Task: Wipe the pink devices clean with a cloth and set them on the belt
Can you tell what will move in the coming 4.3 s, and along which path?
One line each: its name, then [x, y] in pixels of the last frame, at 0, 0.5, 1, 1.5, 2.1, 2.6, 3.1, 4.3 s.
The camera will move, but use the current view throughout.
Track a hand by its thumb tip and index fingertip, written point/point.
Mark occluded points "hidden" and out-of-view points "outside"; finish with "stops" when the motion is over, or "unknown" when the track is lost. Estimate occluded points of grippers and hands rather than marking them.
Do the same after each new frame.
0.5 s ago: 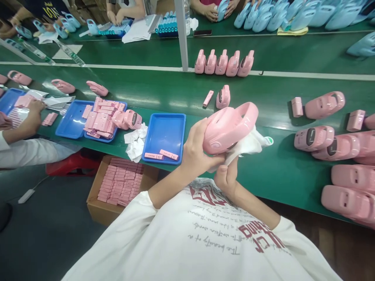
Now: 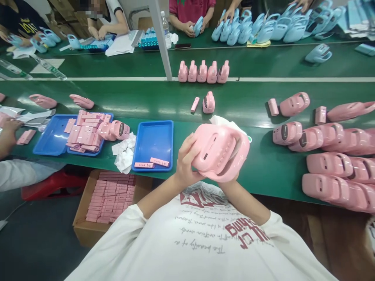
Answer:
pink speaker with handle: [220, 152] [200, 139] [201, 146] [201, 139] [204, 143] [199, 146] [201, 140] [201, 140]
white wiping cloth: [223, 155] [222, 162] [224, 145] [233, 135] [209, 163] [209, 144] hidden [224, 152]
pink toy microphone: [159, 162] [159, 162] [159, 162] [159, 162] [159, 162] [159, 162] [163, 153] hidden
left hand: [217, 177]/[200, 151] [203, 164]/[196, 138] [177, 146]/[197, 140] [189, 137]/[201, 137] [192, 143]/[201, 141] [177, 163]/[179, 153] [163, 159]/[162, 155] [194, 158]/[191, 157]

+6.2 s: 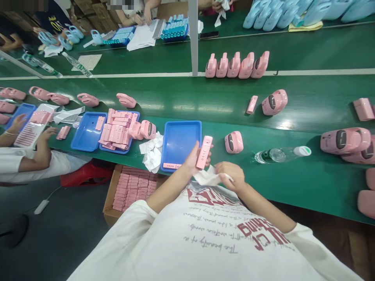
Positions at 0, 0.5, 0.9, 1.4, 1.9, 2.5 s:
pink speaker with handle: [234, 142] [231, 139] [221, 107] [224, 105] stops
white wiping cloth: [208, 177] [239, 145] [224, 114] [227, 120] [226, 150] [247, 169]
pink toy microphone: [204, 152] [208, 132] [211, 120] [213, 107] stops
pink toy microphone: [172, 165] [174, 167] [175, 169] [177, 171] [195, 157] [216, 157]
right hand: [216, 171]/[214, 173] [231, 137]/[235, 138] [219, 105]/[224, 108] [225, 110]/[228, 109] [229, 143]/[228, 139] [247, 156]/[252, 170]

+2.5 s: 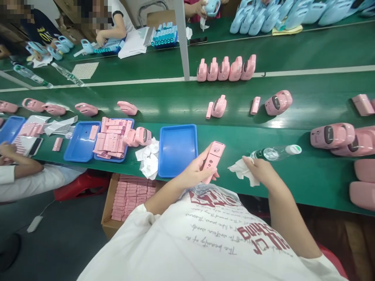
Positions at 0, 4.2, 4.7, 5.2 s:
white wiping cloth: [244, 170] hidden [143, 121] hidden
pink toy microphone: [213, 160] [200, 111] stops
empty blue tray: [178, 150] hidden [137, 204] [137, 204]
blue tray of pink microphones: [113, 139] [113, 139] [113, 139] [121, 143]

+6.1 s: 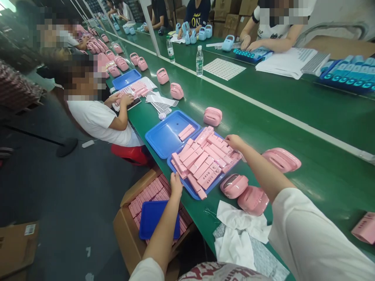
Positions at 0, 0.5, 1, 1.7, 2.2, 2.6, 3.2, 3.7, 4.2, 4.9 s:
blue tray of pink microphones: [204, 161] [203, 160] [225, 183] outside outside outside outside stops
right hand: [221, 142]/[225, 142] [226, 137]/[228, 140] [264, 153]/[262, 155] outside [371, 278]/[374, 279] [366, 276]/[366, 274] outside unknown

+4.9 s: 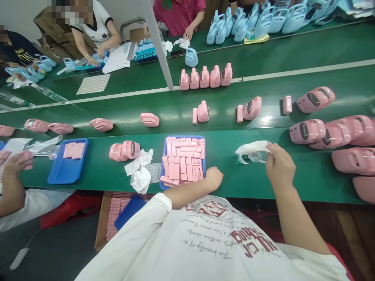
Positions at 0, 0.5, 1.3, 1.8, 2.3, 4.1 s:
clear plastic bottle: [255, 156] [255, 156] [266, 155] [267, 154] [269, 153] [259, 150]
white wiping cloth: [253, 148] [310, 168] [293, 146] [294, 144] [296, 142] [226, 115]
pink toy microphone: hidden hidden hidden [204, 160] [193, 160] [192, 166]
left hand: [216, 175]/[218, 174] [220, 177]/[223, 176] [220, 171]/[217, 170] [201, 156]/[208, 157] [188, 155]/[203, 157] [157, 153]/[199, 153]
right hand: [273, 152]/[266, 146] [311, 157]/[309, 157] [306, 147]/[305, 142] unknown

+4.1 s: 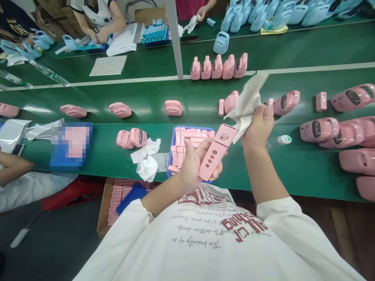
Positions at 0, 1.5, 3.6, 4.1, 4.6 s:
white wiping cloth: [247, 104] hidden hidden [358, 187] outside
pink toy microphone: [217, 151] [133, 156] [219, 143] [207, 143] [198, 124]
left hand: [180, 135]/[224, 139] [127, 150]/[139, 143] [220, 143]/[220, 143] [208, 144]/[211, 143] [200, 126]/[200, 128]
right hand: [255, 111]/[241, 108] [161, 138]/[162, 134] unknown

